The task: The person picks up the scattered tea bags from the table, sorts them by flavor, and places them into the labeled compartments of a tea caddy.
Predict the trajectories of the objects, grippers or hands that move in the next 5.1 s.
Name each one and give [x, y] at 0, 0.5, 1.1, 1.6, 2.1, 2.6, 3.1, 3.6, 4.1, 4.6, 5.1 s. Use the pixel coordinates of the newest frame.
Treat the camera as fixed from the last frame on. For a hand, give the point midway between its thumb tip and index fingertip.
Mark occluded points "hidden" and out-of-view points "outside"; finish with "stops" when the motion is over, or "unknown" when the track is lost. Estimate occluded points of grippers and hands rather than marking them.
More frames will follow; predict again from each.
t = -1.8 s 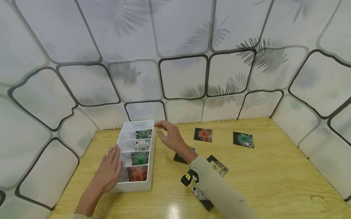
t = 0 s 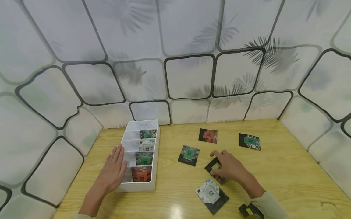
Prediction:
yellow tea bag: [217, 170] [222, 166] [223, 152] [227, 142] [228, 137] [226, 136] [225, 131] [205, 125] [187, 122] [167, 120] [157, 116]
right hand: [210, 164] [218, 159] [218, 150] [223, 141] [225, 138] [222, 139] [221, 133] [206, 124] [188, 120] [169, 118] [159, 114]

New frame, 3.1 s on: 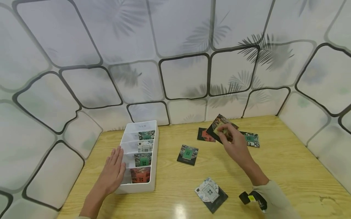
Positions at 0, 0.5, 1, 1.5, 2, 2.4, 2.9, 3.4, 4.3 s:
yellow tea bag: [220, 129] [201, 124] [184, 122] [164, 120] [154, 117] [146, 118] [144, 120] [143, 124] [146, 129]
right hand: [217, 132] [202, 123] [185, 120] [167, 118] [156, 114] [149, 115] [147, 117] [146, 121] [148, 125]

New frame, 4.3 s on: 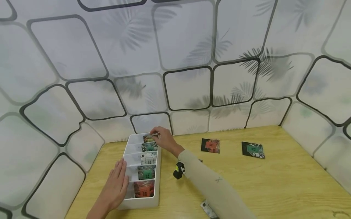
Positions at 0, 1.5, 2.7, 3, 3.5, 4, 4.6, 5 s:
red tea bag: [211, 145] [211, 145] [211, 145] [210, 144] [211, 142] [213, 140] [212, 134] [216, 133]
right hand: [151, 135] [189, 135] [213, 137] [212, 139] [211, 141] [213, 141] [212, 134] [213, 129]

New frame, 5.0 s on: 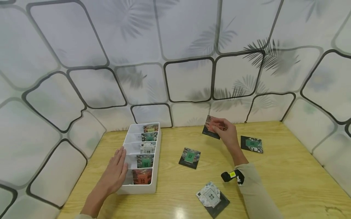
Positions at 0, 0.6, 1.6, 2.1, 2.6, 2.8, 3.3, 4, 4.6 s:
red tea bag: [213, 127] [207, 125] [187, 135] [171, 143] [153, 149] [147, 152] [140, 161] [140, 169] [140, 172]
right hand: [213, 123] [210, 120] [189, 130] [174, 137] [156, 143] [151, 147] [142, 156] [140, 164] [141, 167]

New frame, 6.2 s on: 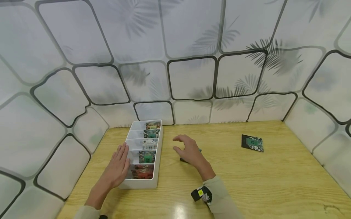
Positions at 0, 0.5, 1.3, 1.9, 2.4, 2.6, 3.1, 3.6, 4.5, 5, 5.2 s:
light green tea bag: [189, 156] [189, 154] [190, 154] [192, 154] [187, 150] [184, 146] [175, 142] [164, 145] [144, 153] [144, 155] [144, 156]
right hand: [173, 144] [182, 147] [186, 152] [188, 149] [185, 144] [184, 141] [175, 138] [164, 140] [143, 148] [144, 152] [144, 153]

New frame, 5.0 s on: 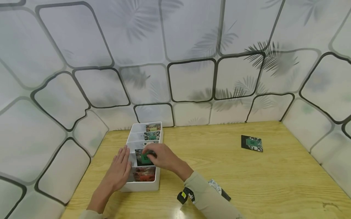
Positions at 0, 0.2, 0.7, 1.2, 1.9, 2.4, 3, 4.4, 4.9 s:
white tea bag: [219, 190] [219, 190] [219, 190] [219, 190] [219, 190] [219, 190] [211, 196] [208, 161] [188, 141]
right hand: [145, 154] [145, 155] [145, 155] [152, 155] [173, 164] [188, 175] [203, 192] [201, 155] [181, 137]

